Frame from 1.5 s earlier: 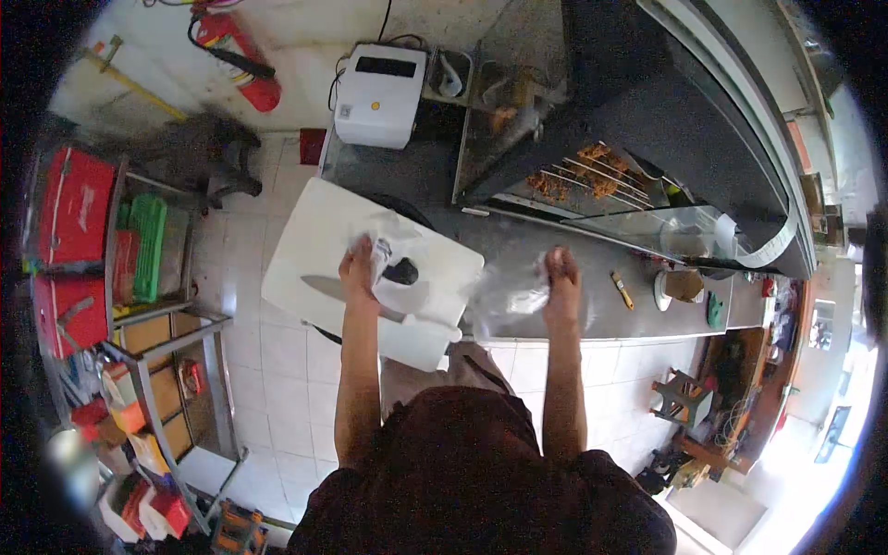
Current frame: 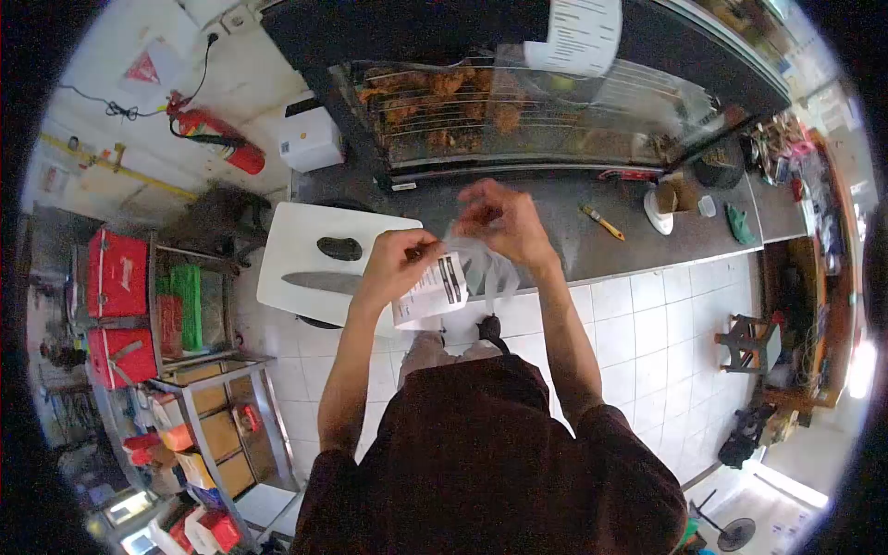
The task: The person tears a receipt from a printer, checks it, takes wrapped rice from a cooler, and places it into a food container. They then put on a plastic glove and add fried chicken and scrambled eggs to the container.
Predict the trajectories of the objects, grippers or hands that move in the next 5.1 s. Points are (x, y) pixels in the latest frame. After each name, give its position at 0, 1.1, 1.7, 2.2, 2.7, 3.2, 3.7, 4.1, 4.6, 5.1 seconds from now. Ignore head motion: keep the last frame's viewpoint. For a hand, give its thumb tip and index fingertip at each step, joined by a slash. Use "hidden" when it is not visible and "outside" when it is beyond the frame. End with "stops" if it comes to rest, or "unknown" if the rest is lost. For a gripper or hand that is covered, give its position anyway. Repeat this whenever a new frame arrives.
printed paper receipt: (430, 291) (495, 328) (494, 334) (515, 323) (551, 355) (435, 348) (400, 329) (412, 320) (439, 270) (555, 191)
small fried chicken piece: hidden hidden hidden hidden hidden hidden hidden (388, 211) (370, 242) (370, 242)
left hand: (441, 250)/(437, 243) (521, 277)/(523, 266) (506, 298)/(509, 288) (528, 275)/(527, 254) (566, 311)/(565, 309) (419, 320)/(415, 316) (386, 296)/(387, 296) (390, 286)/(390, 286) (426, 238)/(424, 227) (555, 160)/(510, 120)
right hand: (462, 226)/(466, 201) (488, 273)/(484, 256) (461, 282)/(459, 261) (556, 231)/(538, 210) (550, 242)/(545, 216) (445, 154)/(457, 130) (447, 157)/(447, 143) (386, 217)/(385, 207) (422, 235)/(432, 230) (530, 260)/(530, 259)

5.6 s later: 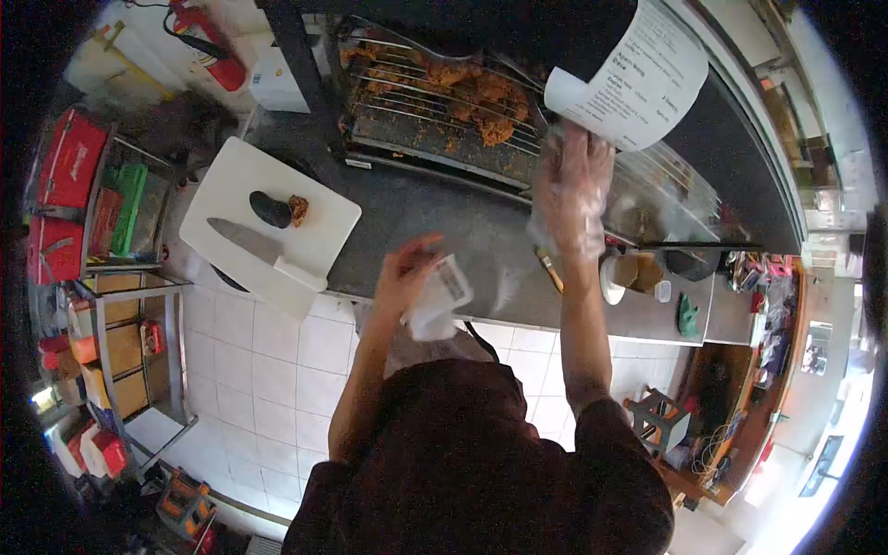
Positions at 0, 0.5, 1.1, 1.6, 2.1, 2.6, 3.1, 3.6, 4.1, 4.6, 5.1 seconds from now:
printed paper receipt: (438, 296) (301, 339) (278, 323) (287, 322) (298, 345) (284, 337) (287, 332) (281, 330) (283, 334) (280, 335) (280, 320)
left hand: (438, 254)/(438, 238) (271, 307)/(279, 297) (249, 289)/(256, 279) (259, 284)/(270, 274) (268, 320)/(276, 310) (253, 311)/(260, 302) (257, 307)/(265, 297) (249, 306)/(257, 295) (250, 311)/(258, 300) (247, 310)/(253, 298) (245, 297)/(254, 286)
right hand: (561, 149)/(567, 120) (583, 68)/(592, 54) (600, 69)/(610, 56) (598, 57)/(610, 47) (561, 41)/(570, 29) (571, 50)/(581, 39) (577, 54)/(588, 44) (584, 57)/(596, 47) (586, 59)/(599, 49) (591, 55)/(605, 48) (636, 75)/(642, 67)

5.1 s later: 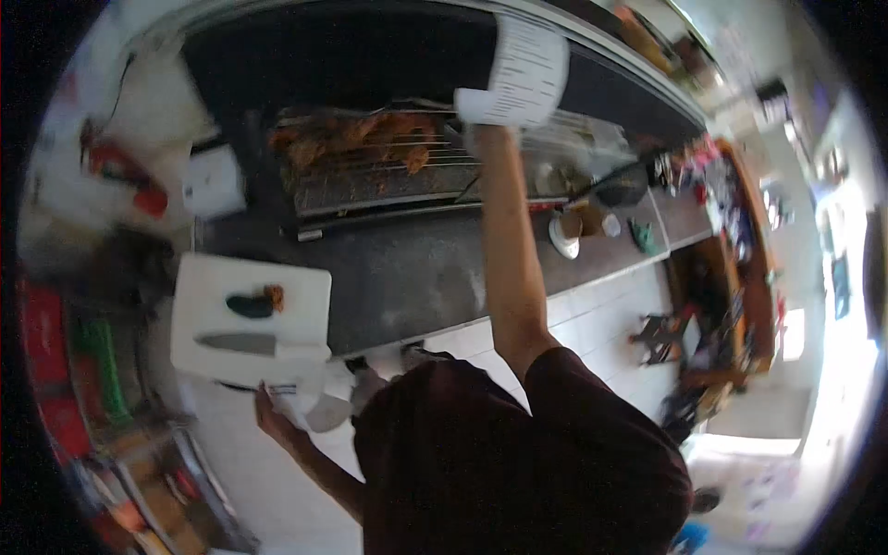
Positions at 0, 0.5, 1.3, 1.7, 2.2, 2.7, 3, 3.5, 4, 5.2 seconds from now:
printed paper receipt: (301, 401) (314, 375) (386, 352) (404, 339) (412, 335) (399, 347) (394, 335) (426, 339) (524, 325) (529, 343)
handful of crispy fried chicken strips: hidden (524, 238) (595, 248) (573, 262) (566, 265) (598, 268) (620, 277) (646, 240) (622, 205) (600, 211)
left hand: (261, 394)/(263, 381) (297, 353)/(286, 343) (372, 328)/(354, 322) (391, 302)/(377, 298) (399, 301)/(391, 298) (388, 323)/(377, 312) (376, 299)/(377, 294) (403, 310)/(399, 305) (508, 302)/(497, 298) (508, 329)/(500, 322)
right hand: (513, 61)/(515, 51) (529, 234)/(520, 222) (589, 249)/(587, 244) (566, 263)/(566, 258) (563, 265)/(563, 264) (600, 268)/(592, 262) (632, 278)/(615, 267) (649, 234)/(639, 230) (617, 204)/(613, 204) (596, 205)/(593, 208)

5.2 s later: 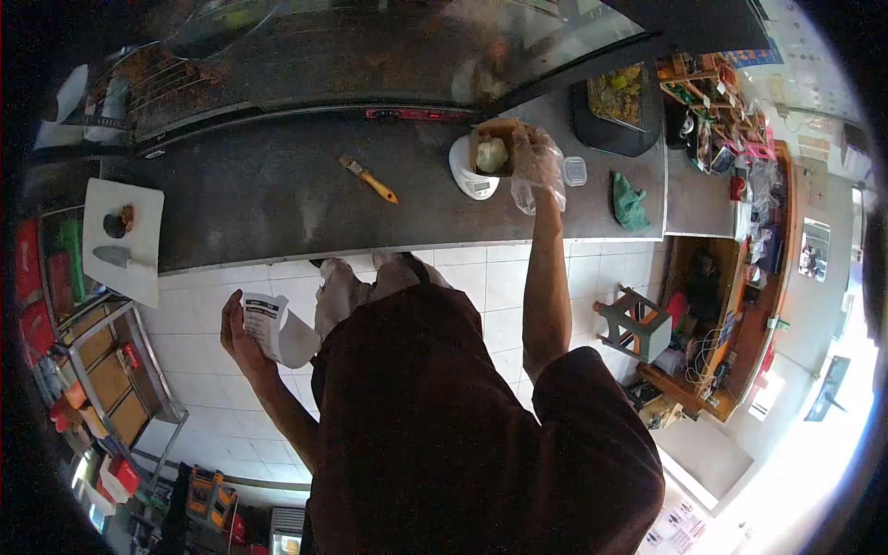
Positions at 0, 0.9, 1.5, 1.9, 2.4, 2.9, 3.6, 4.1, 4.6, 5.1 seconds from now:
printed paper receipt: (275, 327) (273, 329) (270, 333) (266, 327) (240, 321) (199, 295) (362, 89) (187, 116) (224, 112) (230, 190)
handful of crispy fried chicken strips: (513, 143) (494, 142) (506, 148) (501, 153) (501, 153) (501, 153) (501, 153) (501, 153) (501, 153) hidden
sliding glass door of display warmer: (368, 55) (368, 55) (368, 55) (368, 55) (368, 55) (368, 55) (331, 37) (105, 116) hidden hidden
left hand: (236, 305)/(239, 291) (230, 308)/(237, 292) (228, 314)/(232, 300) (225, 307)/(231, 292) (201, 301)/(208, 286) (173, 271)/(174, 258) (302, 35)/(322, 56) (127, 105)/(152, 100) (177, 82)/(187, 85) (203, 149)/(216, 148)
right hand: (517, 131)/(518, 137) (506, 150)/(508, 142) (508, 149)/(514, 147) (519, 152)/(522, 148) (570, 149)/(567, 128) (276, 232)/(271, 208) (441, 253)/(451, 231) (450, 197)/(450, 179) (426, 204)/(423, 187) (354, 235)/(352, 214)

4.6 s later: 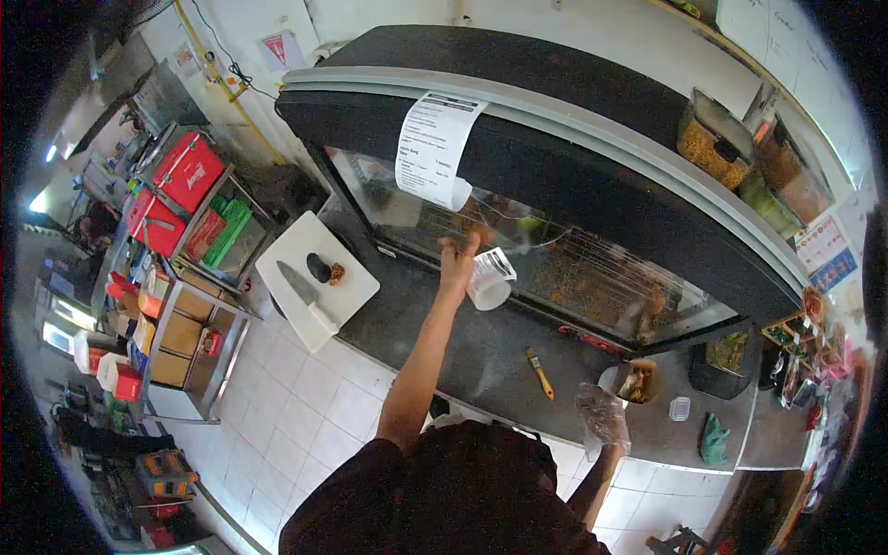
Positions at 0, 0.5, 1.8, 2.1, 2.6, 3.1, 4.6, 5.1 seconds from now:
printed paper receipt: (490, 277) (467, 331) (660, 442) (741, 413) (775, 422) (751, 416) (688, 481) (709, 436)
brown paper food box: (637, 382) (637, 382) (693, 466) (750, 437) (759, 419) stops
handful of crispy fried chicken strips: (638, 383) hidden (691, 473) (748, 443) (752, 429) stops
left hand: (474, 234)/(466, 235) (468, 293)/(466, 295) (662, 444)/(663, 424) (737, 431)/(744, 388) (773, 433)/(771, 402) (750, 418)/(740, 397) (689, 489)/(681, 475) (706, 448)/(707, 438)
right hand: (581, 405)/(583, 393) (539, 406)/(542, 392) (687, 489)/(689, 486) (737, 455)/(738, 456) (773, 444)/(767, 444) (773, 399)/(769, 394) (666, 283)/(664, 280) (803, 334)/(805, 330)

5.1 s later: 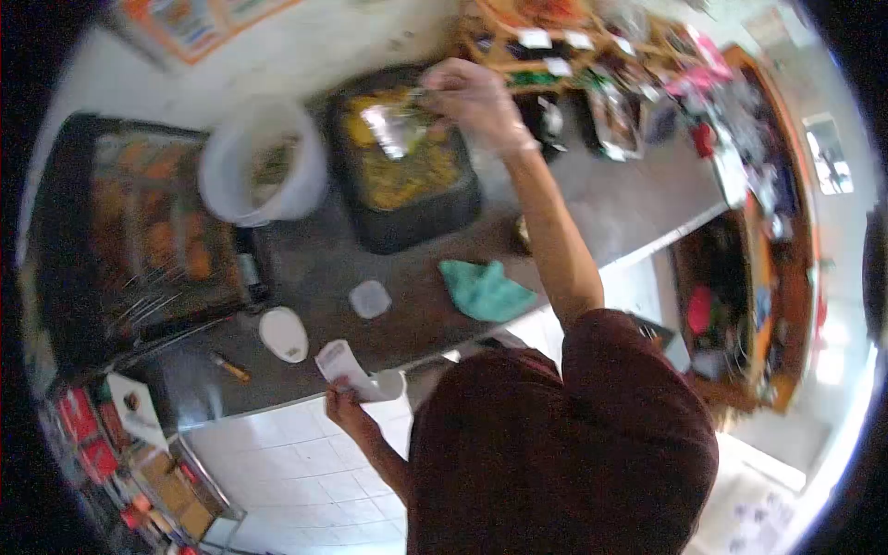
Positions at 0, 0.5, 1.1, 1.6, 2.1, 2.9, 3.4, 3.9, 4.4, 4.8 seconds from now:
printed paper receipt: (352, 372) (438, 279) (424, 241) (422, 200) (331, 80) (324, 70) (323, 62) (326, 71) (330, 73) (332, 78)
black mesh food cover: (405, 164) (405, 164) (405, 164) (390, 103) (419, 36) (423, 36) (421, 25) (419, 26) (422, 30) (428, 33)
small green scoop: (407, 142) (407, 142) (407, 142) (407, 142) (407, 144) (373, 138) (369, 151) (378, 212) (384, 191) (378, 214)
small clear sauce packet: (397, 125) (535, 229) stops
left hand: (352, 395)/(346, 379) (425, 252)/(438, 246) (406, 225)/(421, 218) (386, 164)/(393, 175) (317, 46)/(314, 83) (318, 28)/(292, 60) (320, 27)/(286, 59) (323, 35)/(295, 69) stops
right hand: (429, 100)/(429, 88) (550, 225)/(551, 218) (493, 257)/(487, 249) (432, 203)/(427, 196) (411, 167)/(417, 173) (409, 157)/(407, 152) (389, 165)/(393, 163) (400, 209)/(391, 209) (407, 198)/(402, 195) (397, 222)/(400, 219)

